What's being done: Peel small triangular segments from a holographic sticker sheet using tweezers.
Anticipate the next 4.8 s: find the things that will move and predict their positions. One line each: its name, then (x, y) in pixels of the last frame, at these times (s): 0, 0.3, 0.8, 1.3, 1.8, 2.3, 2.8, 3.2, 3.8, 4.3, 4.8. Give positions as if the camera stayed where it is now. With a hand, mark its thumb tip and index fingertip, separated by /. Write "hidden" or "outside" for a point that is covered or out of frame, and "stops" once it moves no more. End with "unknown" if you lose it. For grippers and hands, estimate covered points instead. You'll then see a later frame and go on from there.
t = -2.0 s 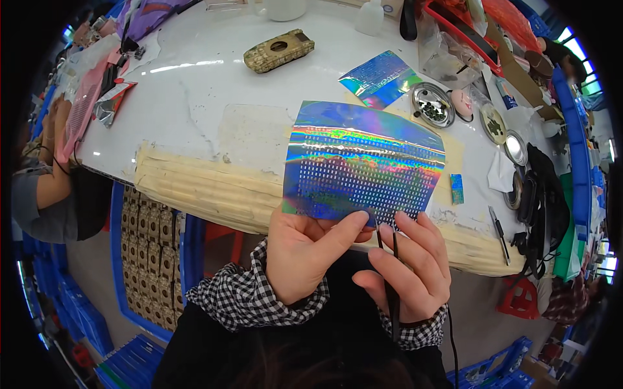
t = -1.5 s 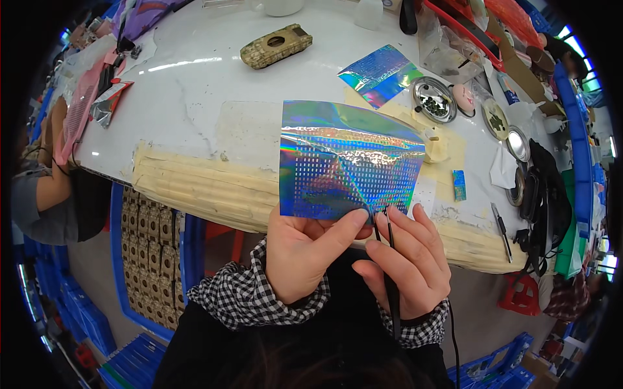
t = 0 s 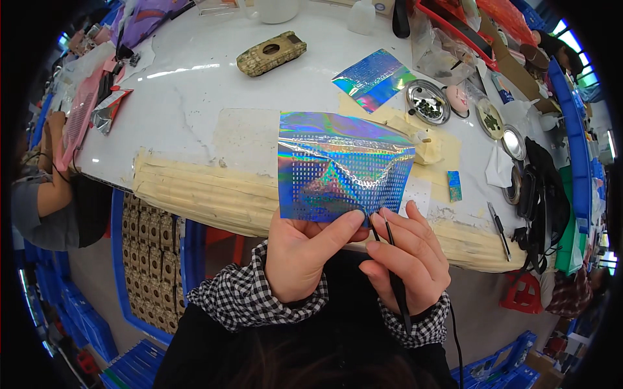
large holographic sticker sheet: (344, 167) (340, 167) (337, 168) (335, 170) (338, 169) (335, 167) (330, 163) (330, 166) (334, 163) stops
left hand: (352, 215)/(351, 194) (349, 215)/(349, 194) (348, 216)/(348, 198) (344, 212)/(341, 192) (340, 215)/(336, 186) (342, 217)/(340, 185) (342, 219)/(330, 179) (345, 213)/(341, 187) (340, 217)/(323, 174) stops
right hand: (357, 262)/(371, 242) (356, 261)/(367, 240) (354, 261)/(366, 241) (353, 274)/(369, 250) (353, 267)/(368, 253) (352, 266)/(367, 252) (350, 264)/(365, 250) (351, 269)/(364, 255) (355, 263)/(367, 239) (358, 256)/(363, 237) (359, 256)/(365, 234)

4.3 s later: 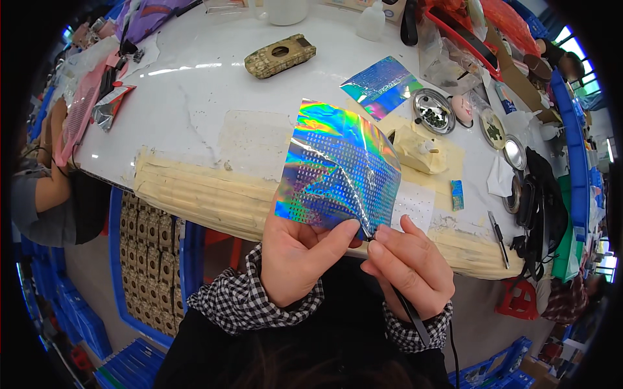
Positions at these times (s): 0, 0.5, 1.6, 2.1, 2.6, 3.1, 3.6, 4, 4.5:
large holographic sticker sheet: (342, 168) (343, 169) (337, 171) (337, 170) (337, 168) (335, 170) (341, 169) (308, 154) (280, 148)
black tweezers: (399, 291) (402, 290) (413, 275) (412, 273) (406, 279) (403, 279) (413, 279) (446, 266) (452, 251)
left hand: (350, 225)/(334, 180) (352, 228)/(334, 181) (351, 230)/(336, 187) (350, 228)/(339, 193) (349, 225)/(341, 191) (349, 226)/(341, 192) (345, 221)/(341, 194) (307, 202)/(300, 175) (268, 185)/(262, 158)
right hand: (364, 263)/(371, 245) (366, 263)/(374, 242) (374, 258)/(381, 238) (371, 262)/(378, 240) (366, 262)/(377, 237) (366, 262)/(373, 239) (371, 266)/(380, 245) (415, 243)/(427, 224) (431, 225)/(438, 216)

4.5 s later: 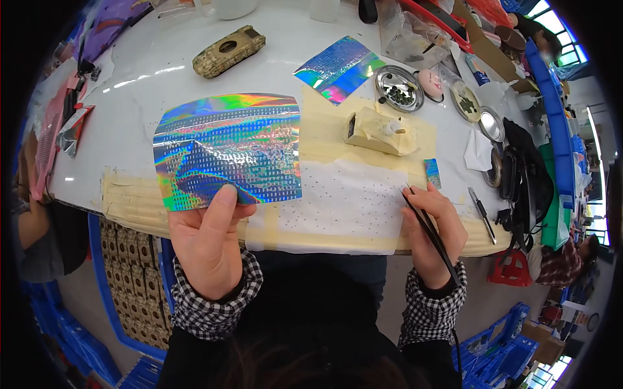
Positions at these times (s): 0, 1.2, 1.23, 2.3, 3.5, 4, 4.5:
large holographic sticker sheet: (230, 152) (244, 151) (247, 151) (286, 160) (286, 160) (287, 163) (287, 156)
black tweezers: (432, 235) (433, 257) (426, 262) (365, 271) stops
left hand: (222, 193)/(212, 165) (243, 193)/(230, 164) (247, 194)/(234, 165) (297, 215)/(269, 172) (296, 217)/(267, 172) (297, 219)/(280, 178) (298, 218)/(280, 177)
right hand: (406, 210)/(413, 200) (395, 230)/(408, 221) (386, 235)/(399, 226) (320, 247)/(329, 233) (321, 244)/(329, 233) (321, 249)/(333, 235) (320, 247)/(332, 226)

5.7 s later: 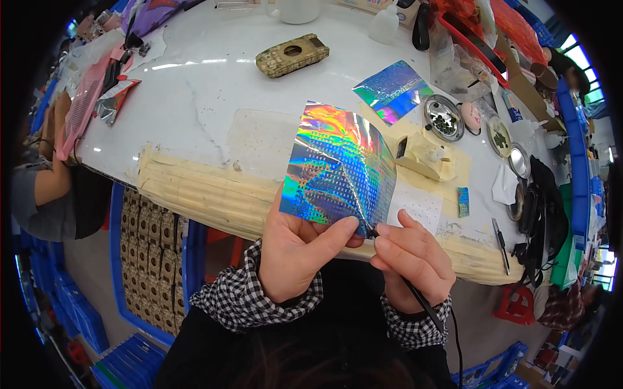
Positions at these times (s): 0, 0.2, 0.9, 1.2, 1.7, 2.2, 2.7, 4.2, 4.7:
large holographic sticker sheet: (341, 167) (340, 164) (325, 164) (311, 156) (313, 158) (311, 158) (311, 159) (324, 153) (316, 149)
black tweezers: (407, 281) (412, 273) (441, 266) (436, 265) (436, 257) (415, 256) (426, 258) (383, 260) (387, 262)
left hand: (348, 224)/(334, 183) (348, 220)/(334, 182) (318, 204)/(317, 183) (301, 198)/(303, 179) (303, 196)/(306, 181) (306, 200)/(301, 176) (308, 198)/(301, 172) (339, 202)/(322, 166) (338, 204)/(321, 166)
right hand: (366, 259)/(377, 239) (371, 254)/(381, 234) (410, 243)/(422, 231) (413, 241)/(422, 226) (413, 226)/(423, 215) (405, 227)/(413, 222) (408, 229)/(420, 223) (345, 238)/(363, 227) (344, 243)/(364, 229)

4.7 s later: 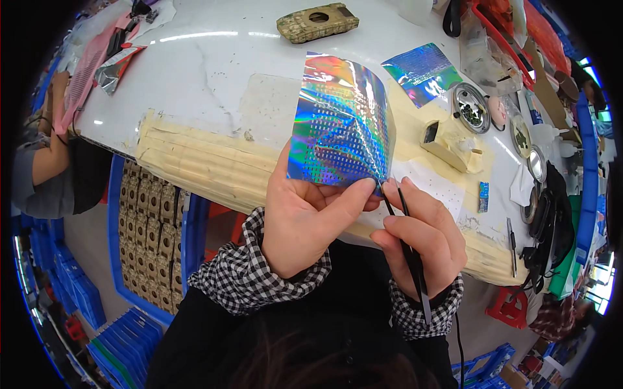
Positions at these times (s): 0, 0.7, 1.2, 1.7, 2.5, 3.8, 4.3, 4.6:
large holographic sticker sheet: (343, 123) (345, 122) (343, 125) (361, 134) (364, 139) (365, 142) (360, 141) (359, 143)
black tweezers: (412, 256) (414, 256) (418, 263) (420, 264) (437, 268) (446, 264) (460, 268) (457, 268)
left hand: (363, 186)/(346, 142) (365, 187)/(347, 140) (363, 187)/(346, 142) (364, 185)/(347, 141) (365, 187)/(346, 142) (364, 188)/(344, 141) (349, 184)/(341, 149) (344, 185)/(342, 155)
right hand: (365, 230)/(391, 217) (370, 234)/(392, 221) (371, 239)/(395, 224) (381, 227)/(393, 205) (395, 228)/(411, 208) (405, 241)/(418, 212) (441, 241)/(456, 224) (441, 241)/(451, 225)

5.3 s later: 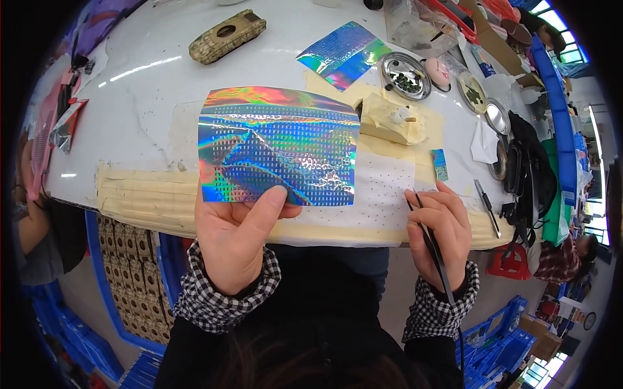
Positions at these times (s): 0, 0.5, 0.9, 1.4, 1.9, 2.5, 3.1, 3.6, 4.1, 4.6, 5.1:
large holographic sticker sheet: (277, 147) (275, 143) (279, 136) (277, 136) (270, 134) (267, 134) (265, 134) stops
black tweezers: (433, 248) (366, 267) (357, 257) (355, 256) (359, 256) (358, 258) (351, 259) (349, 260) (349, 259) (353, 260) (360, 255)
left hand: (275, 192)/(264, 161) (282, 192)/(282, 170) (288, 193)/(278, 158) (289, 194)/(272, 152) (288, 193)/(272, 151) (286, 192)/(270, 147) (288, 191)/(269, 148) (285, 190)/(266, 147) stops
right hand: (411, 221)/(416, 215) (327, 250)/(326, 223) (313, 239)/(316, 208) (314, 234)/(314, 206) (312, 235)/(312, 207) (310, 245)/(313, 212) (307, 244)/(310, 204) (305, 252)/(306, 207) (305, 249)/(305, 207) (308, 246)/(307, 206) (314, 242)/(310, 203)

